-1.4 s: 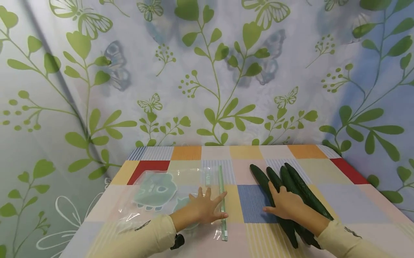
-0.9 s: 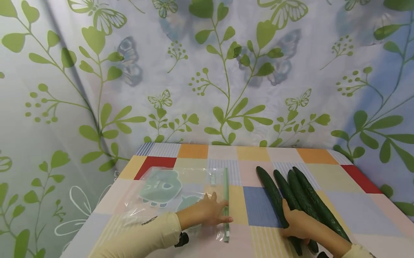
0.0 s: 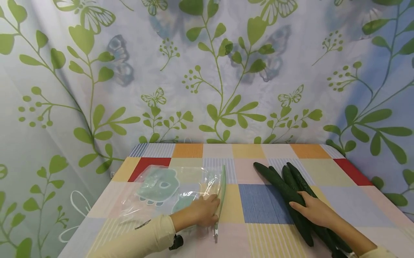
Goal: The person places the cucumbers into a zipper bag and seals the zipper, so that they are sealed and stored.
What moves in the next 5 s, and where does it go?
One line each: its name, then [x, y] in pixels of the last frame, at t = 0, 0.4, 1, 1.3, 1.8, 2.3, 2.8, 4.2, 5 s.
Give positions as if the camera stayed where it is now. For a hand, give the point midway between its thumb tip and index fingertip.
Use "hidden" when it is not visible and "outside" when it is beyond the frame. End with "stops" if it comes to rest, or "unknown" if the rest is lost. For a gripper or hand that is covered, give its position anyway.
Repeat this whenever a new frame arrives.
clear zipper bag with dinosaur print: [175, 196] [174, 198] [172, 198] [171, 198] [170, 196] [171, 192] [171, 191] [168, 192] [167, 190]
long dark green cucumber: [289, 193] [282, 193] [265, 200] [262, 198] [257, 196] [255, 198] [254, 193] [231, 185] [232, 180]
left hand: [220, 210] [220, 209] [219, 208] [219, 206] [218, 203] [216, 198] [216, 197] [214, 196] [212, 195]
right hand: [298, 198] [296, 200] [283, 207] [282, 208] [279, 208] [277, 210] [281, 206] [263, 194] [264, 190]

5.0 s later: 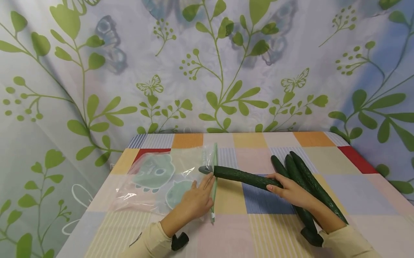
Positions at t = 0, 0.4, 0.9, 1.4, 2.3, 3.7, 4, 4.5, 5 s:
long dark green cucumber: [242, 176] [232, 171] [211, 169] [199, 165] [197, 169] [197, 167] [199, 165] [197, 164] [190, 162]
right hand: [269, 181] [257, 177] [236, 173] [223, 167] [221, 175] [226, 178] [227, 176] [224, 174] [219, 171]

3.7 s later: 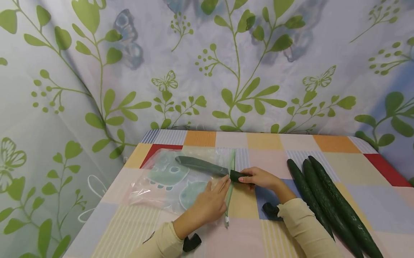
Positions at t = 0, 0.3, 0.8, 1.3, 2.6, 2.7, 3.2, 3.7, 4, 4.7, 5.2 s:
long dark green cucumber: [212, 168] [214, 167] [212, 166] [205, 163] [200, 161] stops
left hand: [230, 192] [231, 191] [232, 191] [231, 191] [231, 191] [231, 191] [232, 197] [236, 203] stops
right hand: [241, 180] [242, 178] [239, 176] [234, 173] [232, 169] [235, 170] [240, 163] [242, 162] [245, 164] [283, 183] [310, 206]

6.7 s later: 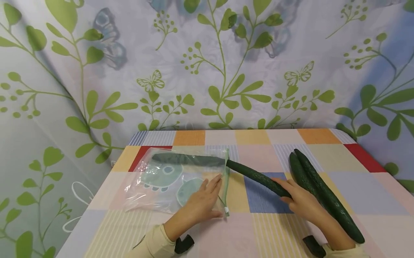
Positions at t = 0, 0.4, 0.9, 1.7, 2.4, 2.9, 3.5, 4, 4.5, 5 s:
long dark green cucumber: [264, 180] [236, 176] [206, 165] [203, 165] [207, 166] [197, 164] [191, 165] stops
right hand: [279, 189] [261, 182] [237, 172] [232, 173] [242, 174] [232, 173] [224, 169] [234, 170] [243, 174] [256, 180]

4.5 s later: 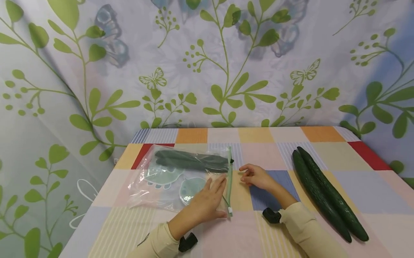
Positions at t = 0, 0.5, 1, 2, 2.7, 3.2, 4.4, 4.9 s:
long dark green cucumber: [318, 196] [318, 196] [318, 196] [311, 192] [288, 186] [266, 194] [194, 172] [198, 177]
left hand: [229, 198] [229, 199] [229, 200] [228, 203] [223, 205] [224, 203] stops
right hand: [243, 175] [257, 182] [285, 183] [322, 202] [306, 195] [288, 200] [228, 178] [232, 181]

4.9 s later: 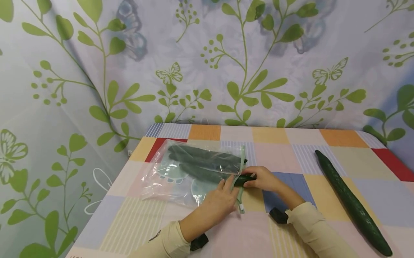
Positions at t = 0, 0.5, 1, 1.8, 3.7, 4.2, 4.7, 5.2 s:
long dark green cucumber: [214, 176] [216, 177] [205, 169] [198, 173] stops
long dark green cucumber: [351, 202] [351, 202] [351, 202] [351, 202] [359, 203] [364, 201] [319, 207] [279, 190]
left hand: [238, 200] [239, 201] [241, 199] [239, 201] [242, 209] stops
right hand: [246, 181] [258, 184] [243, 181] [240, 180] [371, 226] [381, 220] [346, 217] [305, 196]

